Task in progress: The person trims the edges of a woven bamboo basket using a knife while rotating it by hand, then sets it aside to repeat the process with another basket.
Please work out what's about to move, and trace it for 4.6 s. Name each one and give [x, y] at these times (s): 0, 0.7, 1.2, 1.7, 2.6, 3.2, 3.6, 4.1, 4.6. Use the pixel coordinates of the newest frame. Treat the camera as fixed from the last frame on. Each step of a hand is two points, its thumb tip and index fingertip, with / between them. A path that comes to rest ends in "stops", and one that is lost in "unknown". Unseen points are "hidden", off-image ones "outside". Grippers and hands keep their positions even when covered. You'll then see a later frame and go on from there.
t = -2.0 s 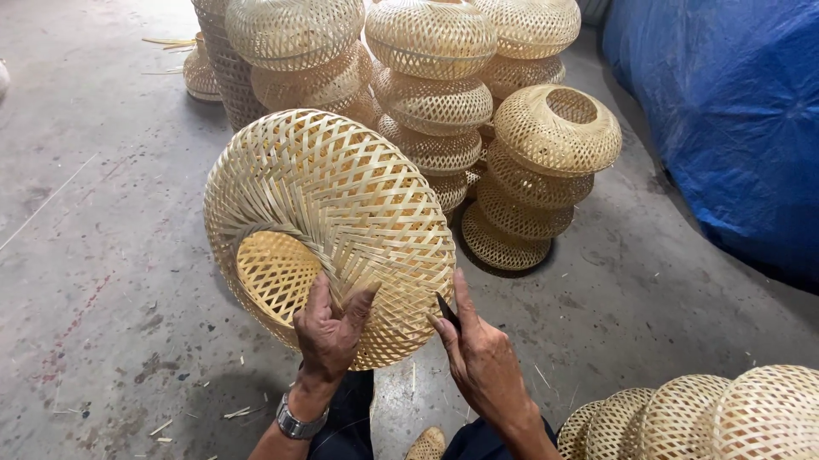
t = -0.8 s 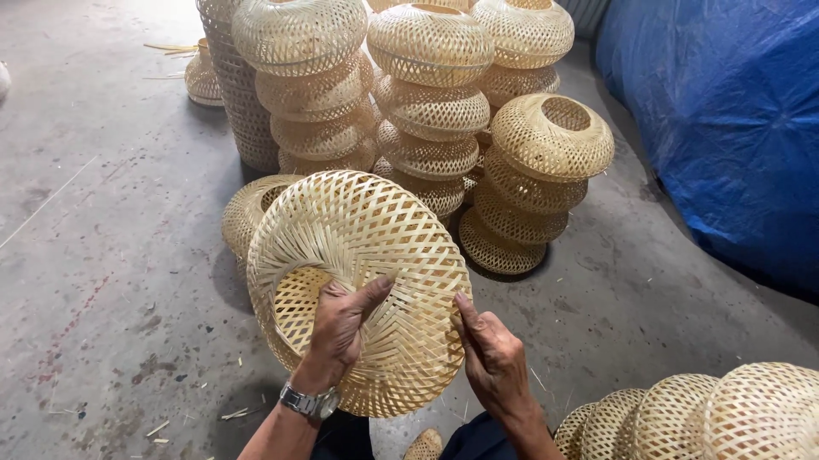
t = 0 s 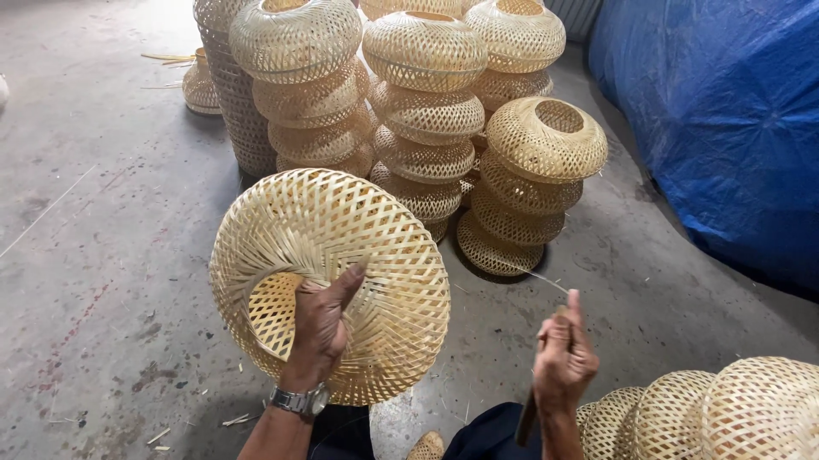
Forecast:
round woven bamboo basket: [330, 285] [356, 294] [361, 303] stops
knife with long wooden handle: [540, 381] [499, 361] [490, 380] [489, 379] [488, 379] [487, 380] [488, 382] [487, 381] [510, 372]
left hand: [358, 270]/[350, 249] [349, 272]/[356, 284] [364, 276]/[383, 274] [377, 293]/[377, 300] [375, 286]/[383, 288] [389, 291]/[383, 295] [404, 292]/[396, 281] [400, 291]/[399, 280] [402, 301]/[400, 297]
right hand: [554, 321]/[564, 295] [475, 310]/[481, 280] [451, 325]/[466, 291] [454, 327]/[468, 295] [455, 328]/[469, 297] [453, 329]/[468, 298] [455, 330]/[468, 302] [456, 332]/[468, 302] [485, 321]/[502, 294]

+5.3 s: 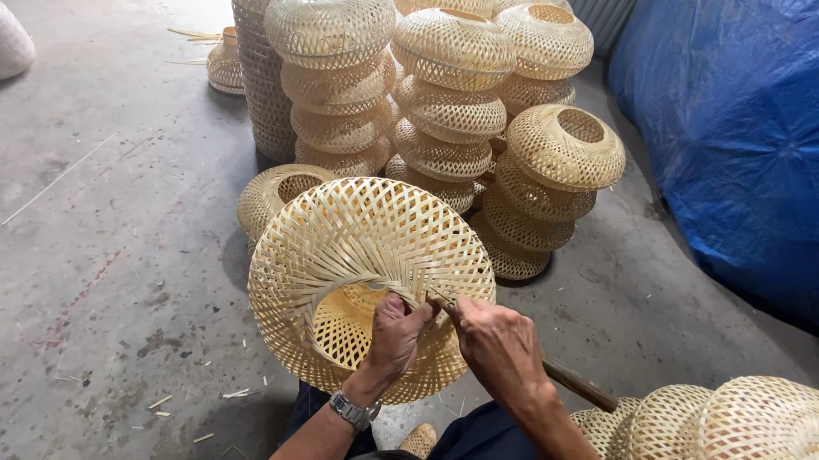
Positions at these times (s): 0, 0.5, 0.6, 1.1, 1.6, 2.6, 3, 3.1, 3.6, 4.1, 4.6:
round woven bamboo basket: [371, 289] [370, 290] [370, 291] [369, 292] [366, 290] [365, 290] [365, 290] [365, 290] [362, 292] [358, 291] [355, 294]
knife with long wooden handle: [522, 353] [520, 349] [523, 349] [526, 345] [514, 336] [503, 345] [502, 345] [499, 341] [495, 335] stops
left hand: [434, 304]/[434, 298] [432, 309]/[436, 308] [432, 309]/[436, 310] [427, 308]/[430, 297] [422, 304]/[423, 290] [412, 300]/[411, 288] [408, 299]/[407, 286] [410, 301]/[411, 287] [409, 303]/[411, 292] [404, 303]/[404, 298] [404, 304]/[401, 299]
right hand: [459, 310]/[470, 318] [459, 306]/[466, 314] [460, 305]/[465, 315] [461, 312]/[464, 312] [469, 306]/[496, 269] [446, 320]/[487, 265] [445, 319]/[487, 265] [451, 305]/[488, 264] [444, 293]/[488, 266] [441, 291]/[474, 259] [438, 291]/[474, 261]

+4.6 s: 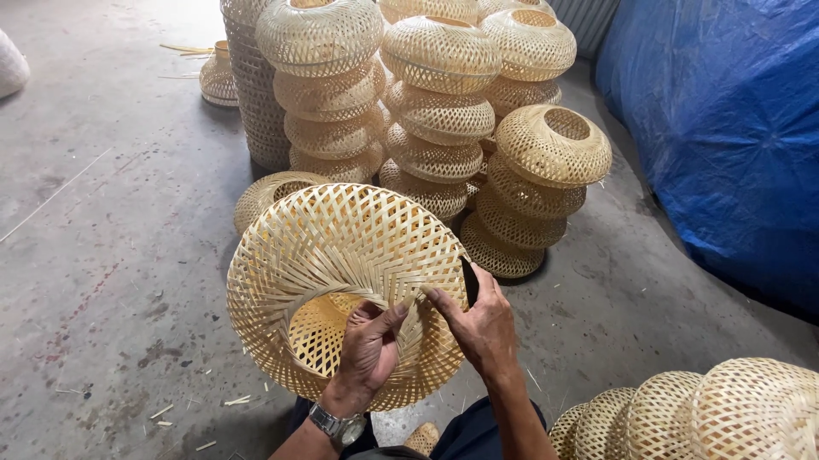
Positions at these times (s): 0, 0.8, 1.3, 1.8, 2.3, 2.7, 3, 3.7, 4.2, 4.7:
left hand: [397, 306]/[395, 300] [361, 307]/[358, 303] [389, 303]/[390, 284] [358, 301]/[362, 298] [372, 287]/[380, 289] [380, 295]/[383, 296] [397, 302]/[396, 294] [397, 310]/[393, 310] [394, 311]/[392, 297] [391, 311]/[392, 298]

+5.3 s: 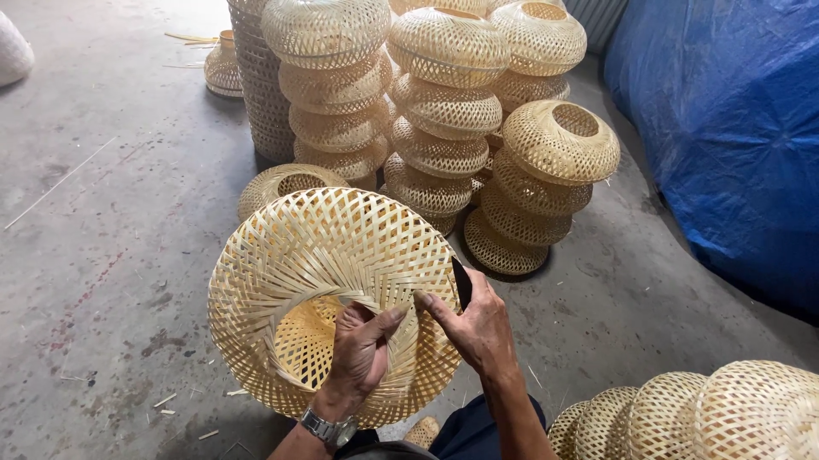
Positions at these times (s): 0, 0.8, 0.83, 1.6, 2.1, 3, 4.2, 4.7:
round woven bamboo basket: [334, 305] [329, 308] [329, 308] [330, 303] [358, 302] [362, 297] [382, 282] [382, 285]
knife with long wooden handle: [480, 331] [477, 331] [477, 331] [479, 333] [504, 350] [473, 356] [492, 374] [492, 370]
left hand: [393, 310]/[390, 293] [389, 315]/[389, 301] [390, 314]/[390, 300] [389, 308]/[387, 298] [384, 292]/[388, 285] [409, 305]/[414, 288] [415, 290]/[414, 273] [405, 287]/[404, 280]
right hand: [420, 296]/[458, 268] [419, 299]/[454, 270] [418, 298]/[454, 269] [422, 298]/[458, 270] [468, 307]/[473, 285] [428, 324]/[431, 304] [440, 340]/[484, 305] [442, 335]/[492, 301]

